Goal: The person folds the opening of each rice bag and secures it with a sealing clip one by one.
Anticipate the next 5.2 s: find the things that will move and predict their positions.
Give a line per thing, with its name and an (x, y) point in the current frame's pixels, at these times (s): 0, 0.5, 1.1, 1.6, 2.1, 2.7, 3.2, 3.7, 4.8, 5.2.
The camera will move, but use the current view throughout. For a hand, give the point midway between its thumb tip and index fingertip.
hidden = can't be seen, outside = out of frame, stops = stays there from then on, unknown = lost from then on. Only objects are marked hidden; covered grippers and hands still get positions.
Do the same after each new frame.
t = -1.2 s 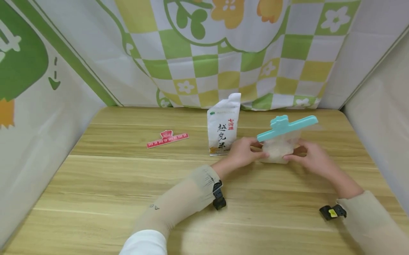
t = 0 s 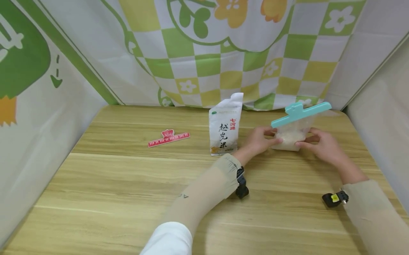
left hand: (273, 135) (273, 133) (269, 134) (262, 138) (241, 134) (204, 115) (194, 115) (201, 124) (209, 133) (210, 134)
right hand: (289, 137) (290, 135) (295, 134) (307, 131) (304, 126) (278, 119) (253, 119) (239, 125) (227, 134) (227, 134)

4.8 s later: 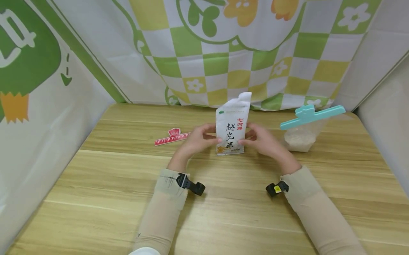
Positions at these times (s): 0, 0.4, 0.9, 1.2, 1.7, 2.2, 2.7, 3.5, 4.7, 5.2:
white printed rice bag: (231, 127) (231, 128) (233, 130) (235, 132) (240, 138) (247, 144) (249, 150) (252, 157) stops
left hand: (215, 133) (216, 134) (218, 136) (220, 138) (224, 144) (228, 150) (230, 155) (232, 162) (228, 139) (229, 141)
right hand: (233, 134) (233, 134) (234, 136) (236, 139) (240, 145) (244, 151) (246, 156) (248, 165) (247, 129) (241, 133)

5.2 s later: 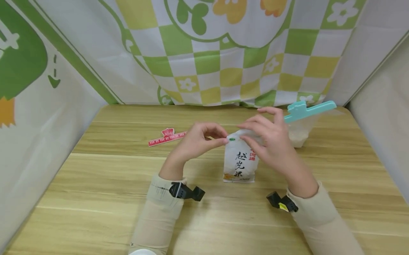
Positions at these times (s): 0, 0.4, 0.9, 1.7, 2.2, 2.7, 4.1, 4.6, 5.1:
left hand: (222, 140) (222, 139) (224, 139) (225, 146) (226, 146) (230, 147) (229, 148) (231, 145) (232, 144)
right hand: (233, 132) (232, 133) (234, 133) (236, 135) (239, 135) (239, 135) (247, 132) stops

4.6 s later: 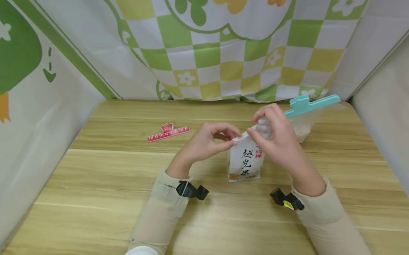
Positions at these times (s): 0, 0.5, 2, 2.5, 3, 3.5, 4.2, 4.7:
left hand: (232, 140) (233, 140) (235, 140) (230, 143) (231, 146) (232, 146) (224, 143) (190, 127)
right hand: (245, 127) (246, 125) (241, 125) (239, 126) (235, 136) (237, 136) (235, 139) (235, 139)

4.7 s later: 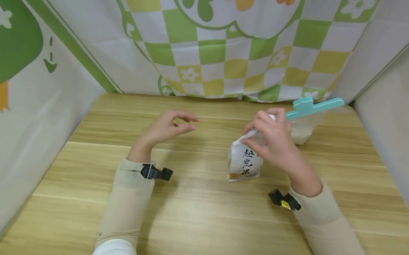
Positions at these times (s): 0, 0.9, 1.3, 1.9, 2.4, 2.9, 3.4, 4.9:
red piano-key sealing clip: (170, 129) (170, 129) (171, 129) (170, 130) (170, 131) (173, 133) (177, 135) (205, 147)
left hand: (192, 125) (170, 119) (169, 122) (164, 124) (164, 126) (169, 127) (173, 131) (197, 144)

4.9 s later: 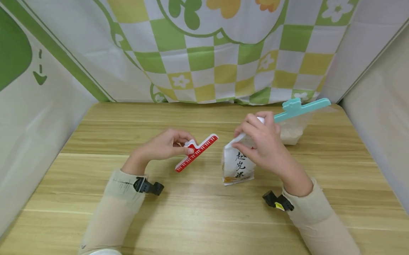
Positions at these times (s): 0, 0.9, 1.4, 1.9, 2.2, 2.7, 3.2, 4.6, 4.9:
red piano-key sealing clip: (196, 152) (203, 153) (205, 157) (209, 158) (209, 157) (211, 156) (211, 156) (220, 154) (221, 153)
left hand: (190, 149) (194, 151) (197, 155) (201, 155) (202, 155) (204, 154) (204, 155) (211, 152) (212, 151)
right hand: (227, 142) (228, 142) (228, 141) (227, 142) (228, 141) (229, 139) (236, 133) (245, 127) (248, 136)

